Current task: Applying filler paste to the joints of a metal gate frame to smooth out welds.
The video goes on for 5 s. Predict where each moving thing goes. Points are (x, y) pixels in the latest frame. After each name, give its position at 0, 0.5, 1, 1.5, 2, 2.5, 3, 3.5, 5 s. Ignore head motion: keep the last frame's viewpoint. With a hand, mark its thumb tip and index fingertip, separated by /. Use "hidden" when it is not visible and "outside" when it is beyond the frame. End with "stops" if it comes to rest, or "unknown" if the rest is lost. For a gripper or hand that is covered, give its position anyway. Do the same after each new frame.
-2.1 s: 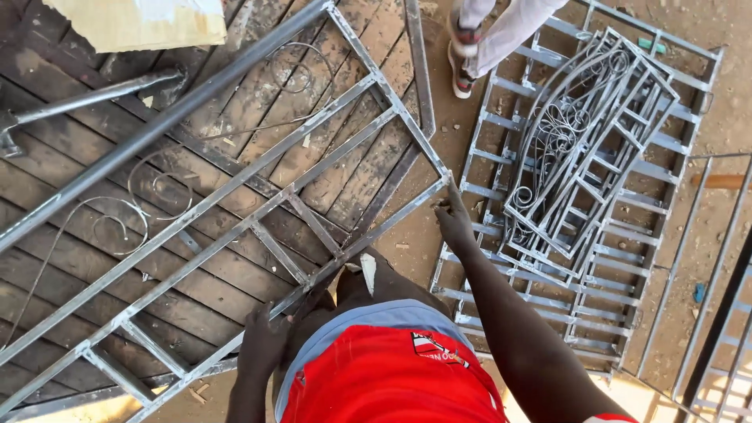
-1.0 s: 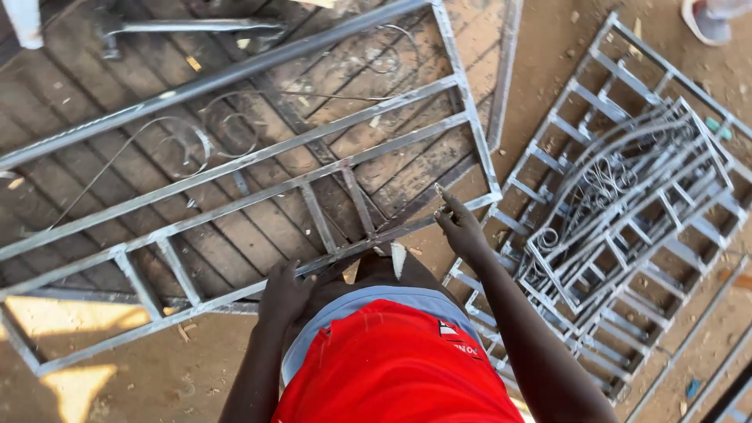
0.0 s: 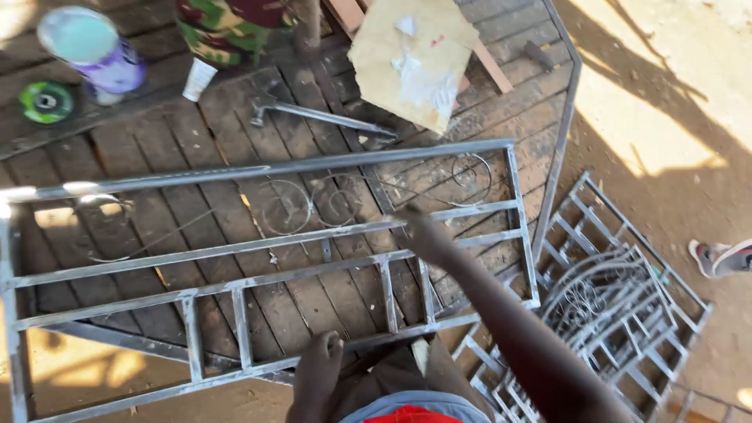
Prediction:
metal gate frame with scrollwork: (300, 239) (303, 245) (310, 240) (332, 232) (338, 231) (344, 229) (344, 230) (327, 239) (324, 233)
left hand: (341, 341)/(336, 335) (353, 315)/(347, 314) (375, 305)/(368, 307) (406, 247)/(379, 235) (409, 247)/(383, 239) (411, 245)/(382, 232) (406, 225)/(382, 224) (396, 230)/(373, 234) (397, 225)/(394, 233)
right hand: (393, 234)/(387, 214) (432, 139)/(445, 90) (434, 137)/(451, 112) (501, 152)/(531, 146) (493, 147)/(505, 151) (503, 155)/(515, 144) (498, 154)/(519, 151) (492, 151)/(504, 140) (450, 154)/(447, 125)

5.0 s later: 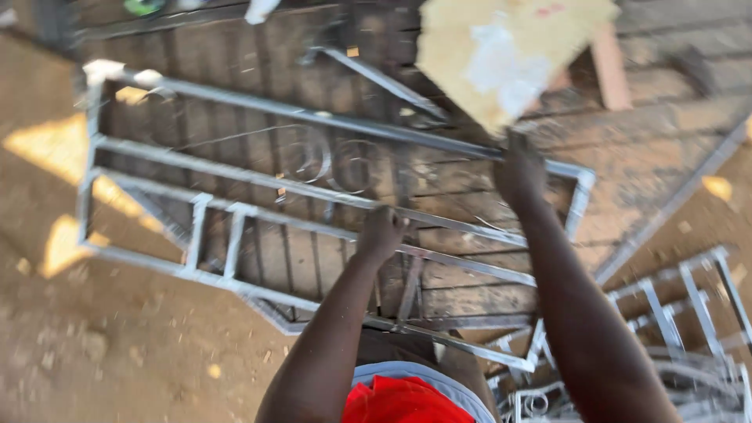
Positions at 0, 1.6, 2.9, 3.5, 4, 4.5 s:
metal gate frame with scrollwork: (323, 195) (259, 252) (144, 237) (226, 123) (274, 101) (251, 121)
left hand: (400, 218)/(395, 224) (304, 289)/(306, 301) (23, 346)/outside (126, 172)/(69, 172) (186, 135)/(172, 89) (155, 112)/(149, 97)
right hand: (496, 163)/(508, 128) (650, 216)/(732, 194) outside (544, 104)/(565, 54) (532, 113)/(565, 69) (515, 112)/(523, 115)

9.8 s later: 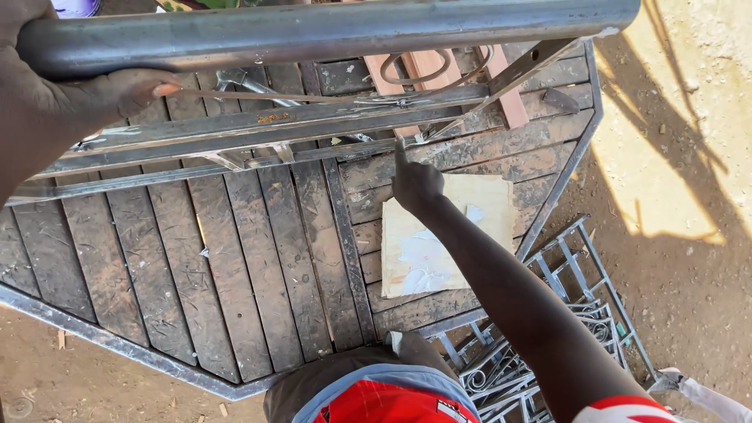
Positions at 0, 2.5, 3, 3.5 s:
metal gate frame with scrollwork: (241, 127) hidden hidden (127, 204)
right hand: (397, 178)/(401, 137) (416, 302)/(425, 286) (438, 280)/(453, 265) (409, 294)/(420, 272)

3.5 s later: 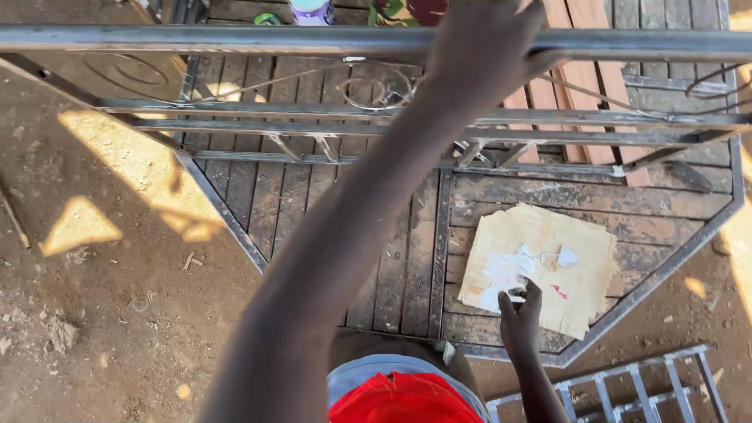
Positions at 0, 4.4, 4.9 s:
metal gate frame with scrollwork: (370, 115) (169, 71) (214, 83)
left hand: (542, 49)/(496, 35) (104, 10)/(81, 21) outside/(105, 13)
right hand: (502, 294)/(517, 282) (184, 217)/(202, 208) (177, 217)/(199, 205)

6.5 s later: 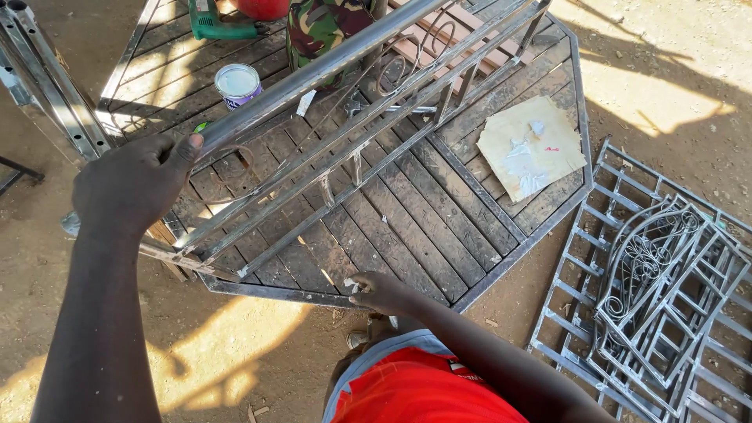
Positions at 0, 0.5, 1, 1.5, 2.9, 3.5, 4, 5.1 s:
metal gate frame with scrollwork: (376, 112) (394, 104) (416, 96) (423, 88) (422, 94) (426, 90) (422, 87) (414, 89)
left hand: (199, 136)/(184, 158) (181, 128)/(173, 169) (380, 37)/(358, 68) (443, 40)/(405, 28) (448, 43)/(401, 42) (441, 47)/(416, 36) (441, 41)/(402, 39) (435, 40)/(394, 38)
right hand: (352, 298)/(352, 277) (396, 249)/(396, 236) (443, 228)/(436, 220) (466, 177)/(464, 163) (460, 97)/(450, 73) (468, 94)/(452, 81) (467, 97)/(465, 72) (451, 98)/(457, 69)

